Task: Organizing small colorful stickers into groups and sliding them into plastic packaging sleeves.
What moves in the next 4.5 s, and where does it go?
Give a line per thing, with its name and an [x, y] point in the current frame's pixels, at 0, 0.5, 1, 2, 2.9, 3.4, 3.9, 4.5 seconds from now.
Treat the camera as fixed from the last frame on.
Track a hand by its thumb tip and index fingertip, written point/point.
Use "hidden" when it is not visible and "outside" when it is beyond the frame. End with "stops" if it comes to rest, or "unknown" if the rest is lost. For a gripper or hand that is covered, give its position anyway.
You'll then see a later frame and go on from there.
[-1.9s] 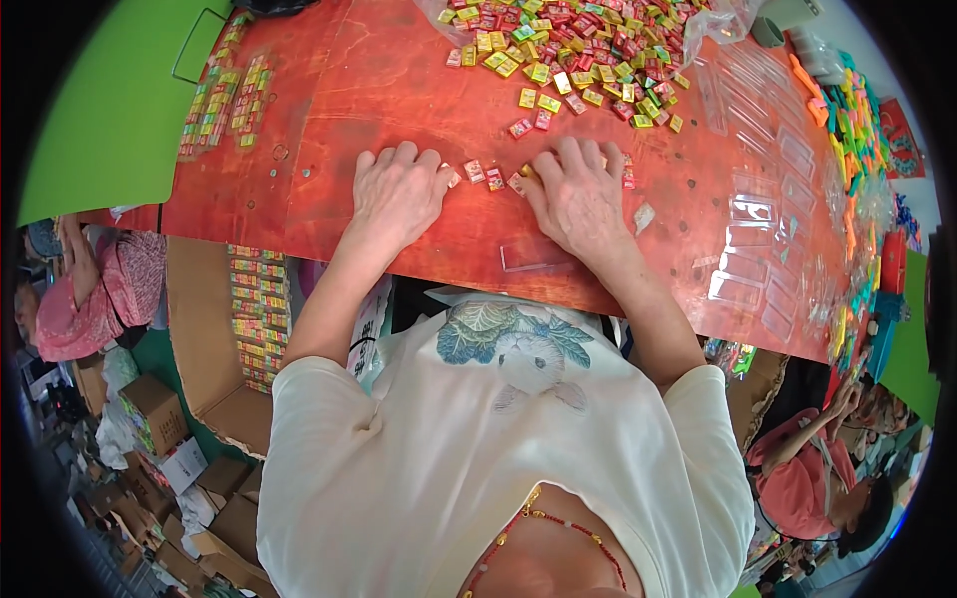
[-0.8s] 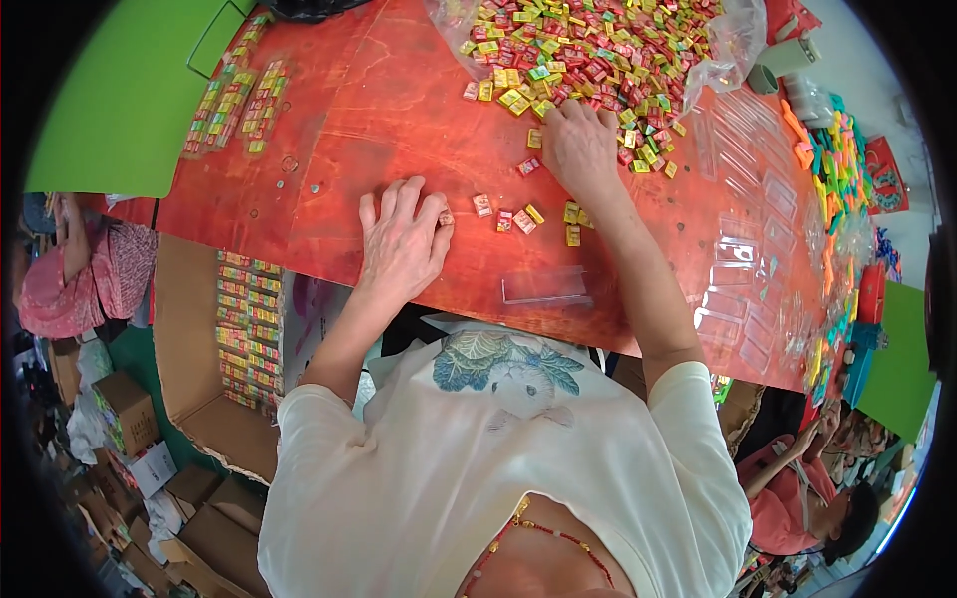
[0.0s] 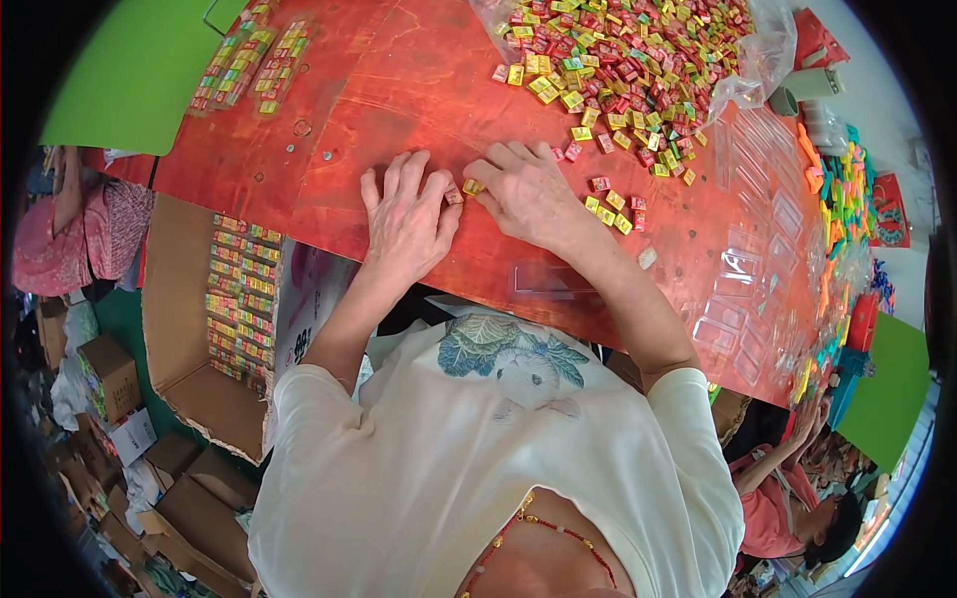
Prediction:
small red sticker: [544, 211] [544, 211] [544, 211] [544, 211] [528, 187] [521, 177] [521, 178] hidden
small red sticker: hidden hidden [539, 159] [509, 160] hidden hidden [507, 183] [505, 189]
small red sticker: hidden hidden [560, 164] [541, 163] [536, 153] [536, 177] [537, 177] hidden
left hand: [451, 206]/[445, 180] [479, 204]/[462, 173] [495, 208]/[488, 172] [509, 184]/[495, 147] [507, 199]/[506, 168] [516, 192]/[511, 164] [457, 224]/[452, 166] [486, 206]/[486, 182]
right hand: [481, 194]/[474, 176] [550, 160]/[556, 145] [560, 179]/[556, 153] [541, 177]/[537, 151] [535, 201]/[535, 167] [544, 190]/[535, 161] [573, 190]/[572, 168] [522, 196]/[512, 171]

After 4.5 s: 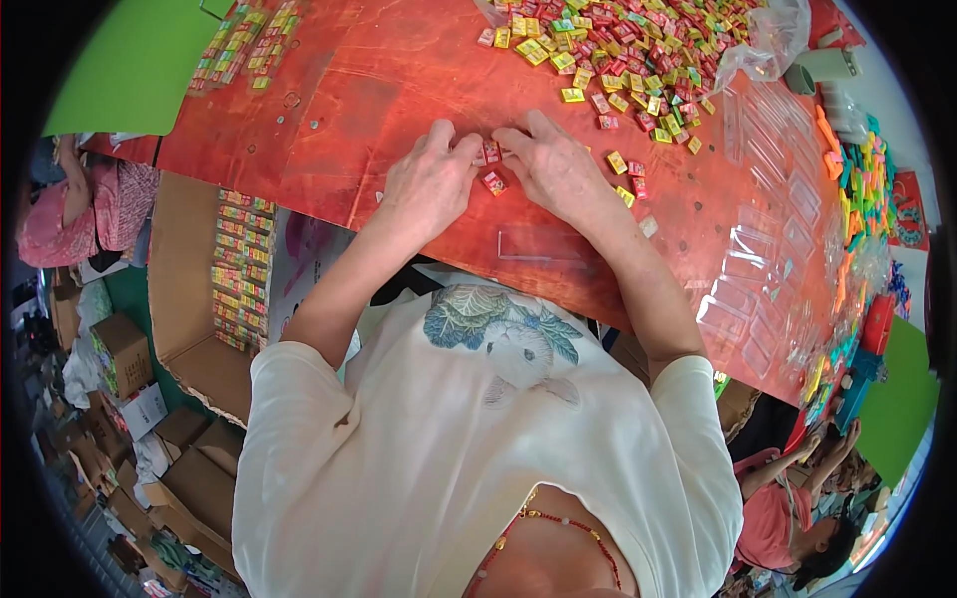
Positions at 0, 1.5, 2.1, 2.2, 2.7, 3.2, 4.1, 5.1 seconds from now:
clear plastic sleeve: [541, 244] [555, 236] [550, 241] [552, 239] [561, 241] [293, 6] hidden hidden
small red sticker: [492, 151] hidden [540, 240] [544, 236] hidden hidden hidden hidden
small yellow sticker: hidden [578, 194] [586, 237] [587, 235] [567, 240] outside hidden hidden
left hand: [473, 169]/[472, 144] [529, 288]/[550, 223] [510, 277]/[539, 240] [519, 275]/[551, 239] [528, 271]/[554, 240] [296, 35]/[299, 10] [272, 41]/[267, 11] [629, 148]/[664, 130]
right hand: [511, 159]/[499, 133] [580, 205]/[592, 196] [590, 248]/[608, 242] [589, 244]/[603, 239] [609, 242]/[608, 236] [602, 244]/[601, 239] [660, 219]/[680, 203] [594, 218]/[628, 189]

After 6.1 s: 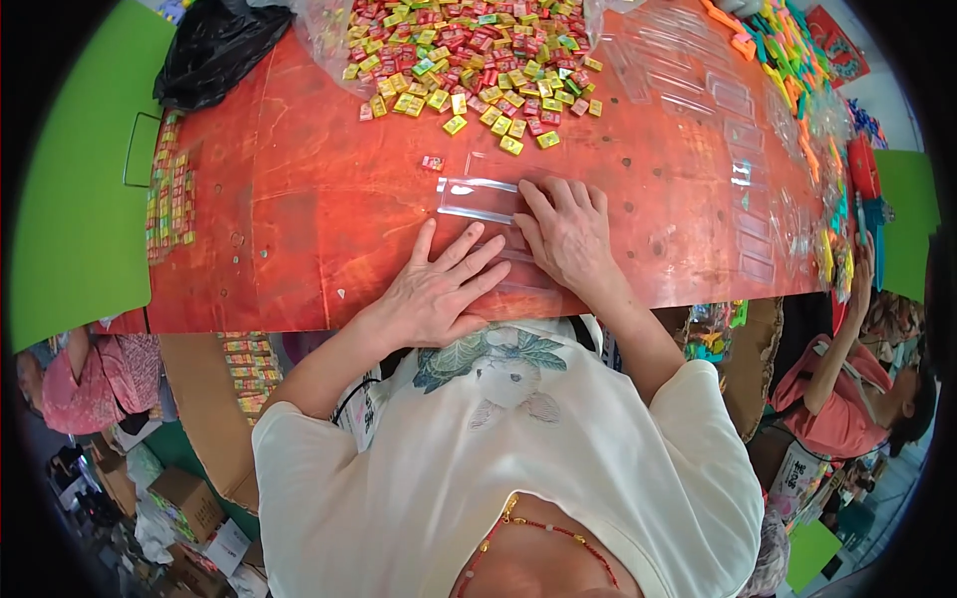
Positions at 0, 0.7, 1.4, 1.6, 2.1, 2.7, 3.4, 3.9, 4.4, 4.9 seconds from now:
clear plastic sleeve: [516, 292] [496, 297] stops
clear plastic sleeve: [516, 251] [487, 266] stops
clear plastic sleeve: [481, 199] [490, 199] [476, 194] [476, 197] [473, 232] [439, 198] [442, 189] stops
left hand: [479, 323]/[503, 266] [440, 217]/[451, 208] [439, 203]/[442, 193] [442, 207]/[446, 197] [443, 199]/[435, 159] [427, 196]/[420, 158] [438, 204]/[427, 162] [436, 208]/[429, 166] [445, 213]/[433, 169] [438, 215]/[434, 173]
right hand: [522, 217]/[526, 187] [518, 207]/[515, 194] [503, 208]/[500, 200] [505, 213]/[501, 205] [473, 220]/[469, 217] [449, 202]/[433, 200] [450, 188]/[441, 194] [451, 191]/[441, 196] stops

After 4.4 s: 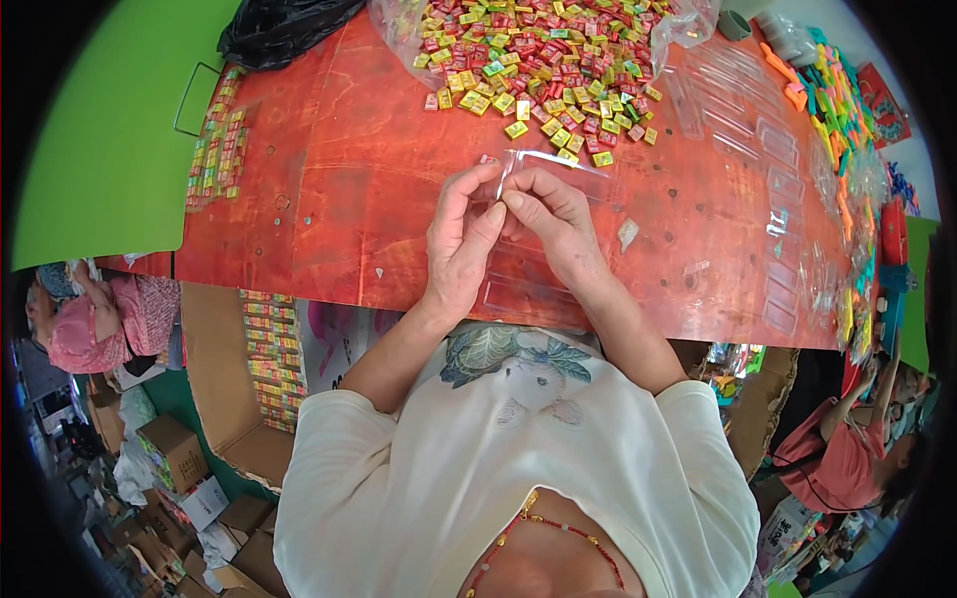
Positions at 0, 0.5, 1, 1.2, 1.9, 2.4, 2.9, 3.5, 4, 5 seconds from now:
clear plastic sleeve: [501, 185] [504, 184] [507, 185] [505, 185] [500, 185] [494, 188] [519, 196] [566, 206] [560, 193] [542, 216]
left hand: [499, 211]/[494, 167] [492, 211]/[494, 171] [496, 212]/[497, 175] [496, 214]/[496, 174] [494, 214]/[492, 174] [492, 214]/[492, 174] [510, 258]/[490, 198] [525, 273]/[543, 230] [520, 207]/[531, 171] [416, 152]/[423, 118]
right hand: [508, 195]/[497, 196] [508, 196]/[497, 197] [509, 192]/[498, 200] [508, 193]/[497, 201] [507, 195]/[496, 201] [509, 196]/[496, 202] [512, 229]/[510, 220] [579, 234]/[575, 224] [572, 208]/[574, 185] [529, 139]/[516, 122]

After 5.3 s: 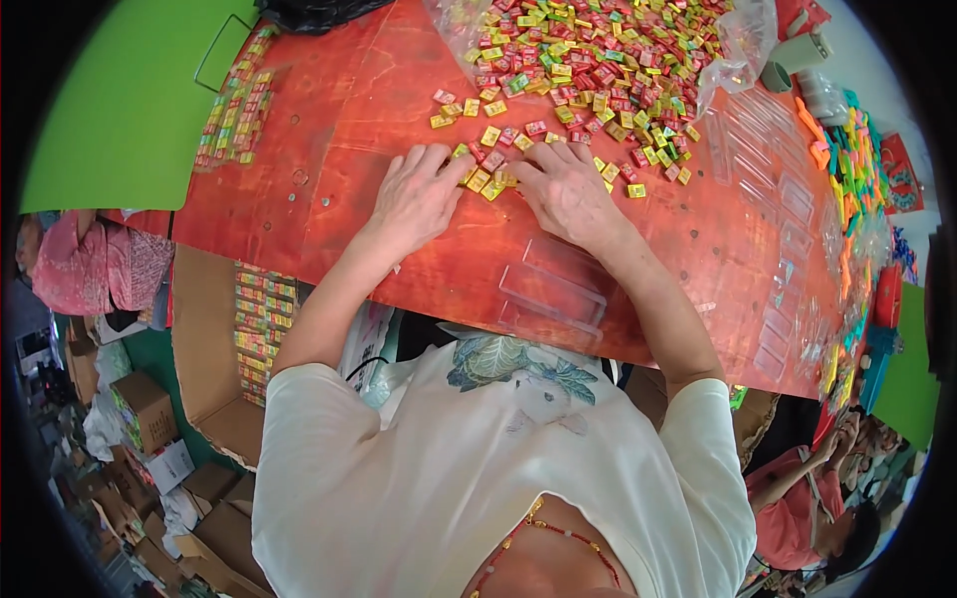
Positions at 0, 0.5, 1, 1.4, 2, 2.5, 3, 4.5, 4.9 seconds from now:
small yellow sticker: [477, 181] [442, 186] [453, 215] [453, 215] [441, 218] [441, 221] hidden hidden hidden
small yellow sticker: [492, 188] [476, 185] [469, 215] [469, 215] [469, 215] [469, 215] [469, 215] [494, 215] [485, 212]
small red sticker: hidden hidden hidden hidden hidden hidden hidden [537, 194] [509, 202]
left hand: [453, 192]/[468, 156] [435, 201]/[428, 175] [450, 218]/[435, 201] [431, 186]/[420, 160] [440, 234]/[436, 207] [444, 237]/[437, 205] [454, 231]/[447, 207] [488, 232]/[487, 198] [477, 230]/[478, 197]
right hand: [528, 182]/[517, 166] [488, 198]/[484, 172] [491, 212]/[478, 183] [500, 184]/[499, 167] [495, 202]/[498, 189] [466, 207]/[461, 183] [500, 202]/[501, 183] [543, 169]/[538, 145] [520, 214]/[516, 191]

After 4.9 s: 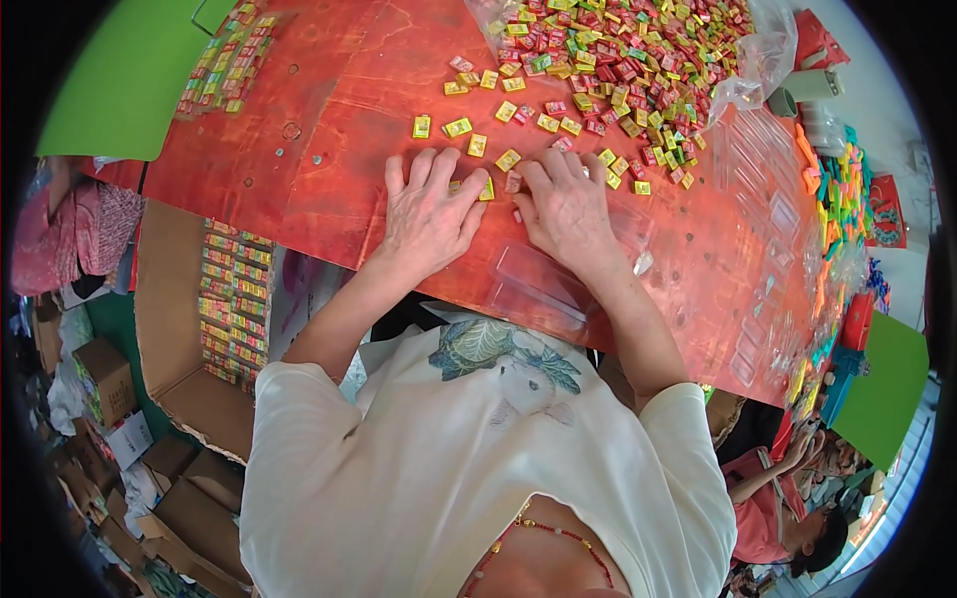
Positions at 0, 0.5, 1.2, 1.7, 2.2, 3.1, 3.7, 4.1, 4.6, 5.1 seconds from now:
small yellow sticker: hidden hidden [451, 190] [441, 192] [465, 190] [445, 181] [431, 194] hidden hidden hidden
small yellow sticker: [486, 188] [484, 187] [481, 185] [469, 186] [475, 170] [475, 170] [465, 160] [483, 175] [484, 189] [484, 189]
small red sticker: hidden hidden [467, 188] [458, 189] [500, 187] [481, 184] [452, 195] [459, 193] [465, 190] [470, 191]
small red sticker: [514, 181] [501, 188] [498, 187] [500, 200] [502, 214] [502, 214] [502, 214] [502, 214] [502, 212] [502, 189]
left hand: [475, 206]/[482, 171] [491, 206]/[495, 169] [424, 220]/[426, 163] [433, 206]/[442, 175] [455, 203]/[466, 173] [436, 198]/[441, 170] [423, 211]/[425, 179] [450, 208]/[445, 181] [457, 205]/[451, 180] [462, 208]/[458, 174]
right hand: [523, 194]/[522, 170] [527, 224]/[539, 202] [511, 205]/[512, 170] [493, 196]/[498, 184] [535, 194]/[533, 177] [490, 194]/[496, 175] [465, 202]/[450, 174] [504, 189]/[481, 170] [515, 217]/[511, 194] [526, 201]/[527, 178]

